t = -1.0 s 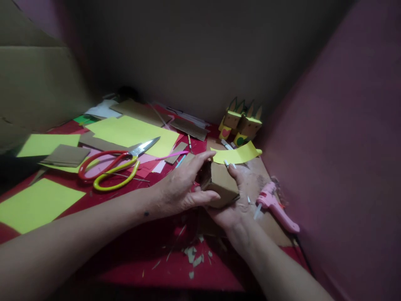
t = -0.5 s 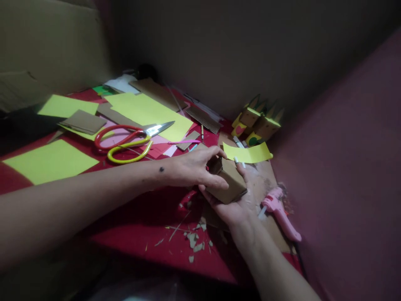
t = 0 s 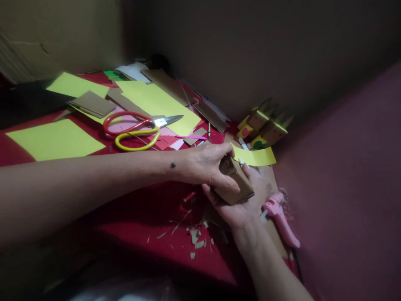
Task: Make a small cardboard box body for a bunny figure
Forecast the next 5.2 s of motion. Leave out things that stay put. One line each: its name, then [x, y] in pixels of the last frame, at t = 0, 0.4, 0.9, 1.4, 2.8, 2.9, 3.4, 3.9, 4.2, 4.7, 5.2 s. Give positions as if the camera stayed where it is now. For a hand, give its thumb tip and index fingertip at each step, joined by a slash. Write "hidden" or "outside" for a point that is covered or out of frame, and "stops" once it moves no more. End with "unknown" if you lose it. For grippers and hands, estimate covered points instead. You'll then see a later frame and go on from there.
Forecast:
small folded brown cardboard box: [237, 181] [235, 182] [232, 182] [235, 181] [245, 159] [244, 159] [244, 158] [243, 163] [239, 163] [243, 165] [242, 167]
left hand: [238, 190]/[232, 166] [232, 189]/[240, 167] [229, 189]/[241, 171] [227, 190]/[246, 169] [221, 170]/[250, 146] [219, 170]/[249, 147] [215, 169]/[250, 149] [216, 171]/[248, 152] [215, 171]/[244, 151] [227, 176]/[249, 155] [227, 176]/[248, 155]
right hand: [239, 165]/[229, 162] [240, 165]/[228, 163] [238, 164]/[223, 161] [248, 163]/[235, 162] [283, 166]/[259, 138] [282, 169]/[258, 137] [276, 167]/[261, 139] [279, 161]/[257, 148] [272, 160]/[253, 149] [268, 159]/[254, 154] [265, 158]/[251, 155]

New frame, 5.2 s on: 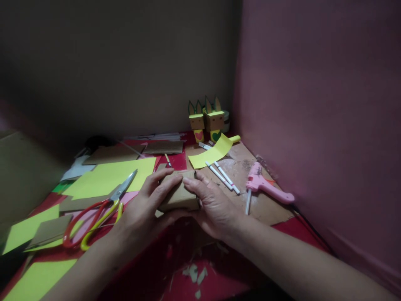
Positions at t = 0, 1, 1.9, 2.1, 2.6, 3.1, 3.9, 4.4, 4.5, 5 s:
small folded brown cardboard box: [180, 192] [188, 186] [186, 184] [184, 184] [183, 188] [157, 219] [180, 191] [179, 188] [175, 188] [168, 189]
left hand: [181, 205]/[183, 176] [190, 197]/[176, 169] [190, 202]/[169, 171] [192, 205]/[166, 169] [180, 209]/[161, 168] [144, 243]/[146, 188] [170, 203]/[163, 167] [173, 182]/[176, 172] [169, 178]/[174, 172] [159, 176]/[170, 180]
right hand: [182, 178]/[184, 175] [190, 171]/[187, 169] [192, 173]/[188, 170] [190, 177]/[185, 173] [190, 178]/[186, 166] [170, 249]/[166, 199] [183, 187]/[187, 164] [191, 168]/[178, 173] [186, 176]/[176, 172] [180, 182]/[175, 172]

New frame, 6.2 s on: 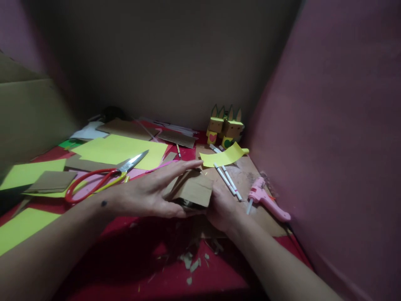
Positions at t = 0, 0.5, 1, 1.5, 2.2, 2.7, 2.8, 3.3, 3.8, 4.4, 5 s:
small folded brown cardboard box: [194, 191] [194, 189] [198, 192] [197, 192] [201, 195] [206, 201] [207, 204] [210, 204] [208, 212] [204, 213] [213, 206]
pink hot glue gun: [259, 192] [259, 192] [259, 192] [259, 190] [271, 197] [270, 221] [273, 220] [275, 220] [275, 220] [250, 205] [243, 208]
left hand: [184, 208]/[201, 163] [198, 203]/[202, 174] [204, 203]/[204, 178] [193, 197]/[199, 171] [200, 198]/[203, 171] [206, 208]/[208, 176] [207, 215]/[210, 176] [214, 207]/[218, 185] [216, 236]/[219, 208] [211, 226]/[215, 212] [214, 216]/[213, 214]
right hand: [195, 175]/[185, 179] [209, 190]/[211, 187] [219, 215]/[204, 218] [265, 189]/[255, 177] [267, 206]/[270, 185] [265, 226]/[258, 226] [268, 226]/[259, 226] [269, 224]/[260, 227] [271, 225]/[260, 227] [247, 210]/[241, 199] [241, 214]/[233, 210]

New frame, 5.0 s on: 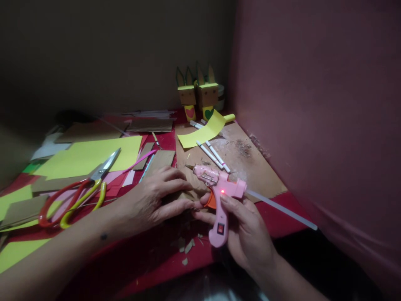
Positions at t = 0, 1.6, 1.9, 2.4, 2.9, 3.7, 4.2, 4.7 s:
small folded brown cardboard box: [190, 191] [185, 203] stops
pink hot glue gun: [221, 186] [207, 186] [207, 187] [205, 186] [210, 194] [216, 201] [216, 203] [216, 205]
left hand: [193, 202]/[196, 197] [192, 225]/[193, 214] [190, 226]/[192, 213] [190, 225]/[190, 215] [189, 225]/[191, 213] [189, 228]/[188, 215] stops
right hand: [220, 193]/[212, 191] [210, 203]/[207, 176] [203, 202]/[202, 180] [202, 200]/[199, 180] [208, 206]/[210, 176] [214, 215]/[219, 178] unknown

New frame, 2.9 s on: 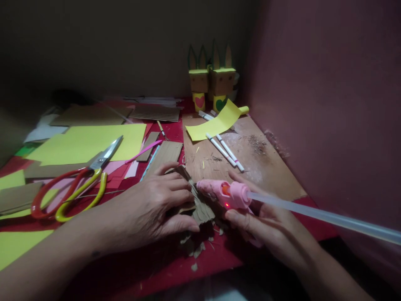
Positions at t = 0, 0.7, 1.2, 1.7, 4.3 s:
pink hot glue gun: [229, 195] [237, 203] [239, 206] [241, 209] hidden
right hand: [225, 209]/[223, 173] [233, 219]/[234, 176] unknown

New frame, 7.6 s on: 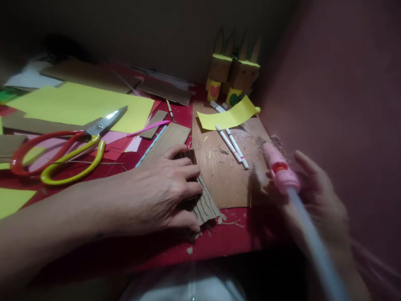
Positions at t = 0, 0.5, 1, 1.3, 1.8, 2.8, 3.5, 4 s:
small folded brown cardboard box: [201, 198] [201, 196] [194, 185] [187, 185] [180, 178] [197, 223] stops
pink hot glue gun: [279, 170] [265, 170] stops
left hand: [204, 225]/[192, 205] [203, 222]/[193, 202] [197, 210]/[201, 176] [188, 195]/[195, 149] [168, 171]/[186, 148] [187, 247]/[209, 189] [194, 237]/[209, 207] [187, 233]/[202, 208]
right hand: [267, 184]/[292, 152] [274, 182]/[269, 165] [212, 210]/[203, 206] [216, 211]/[201, 208] [219, 191]/[217, 176] [227, 187]/[200, 160] [232, 187]/[203, 162] [236, 192]/[207, 163]

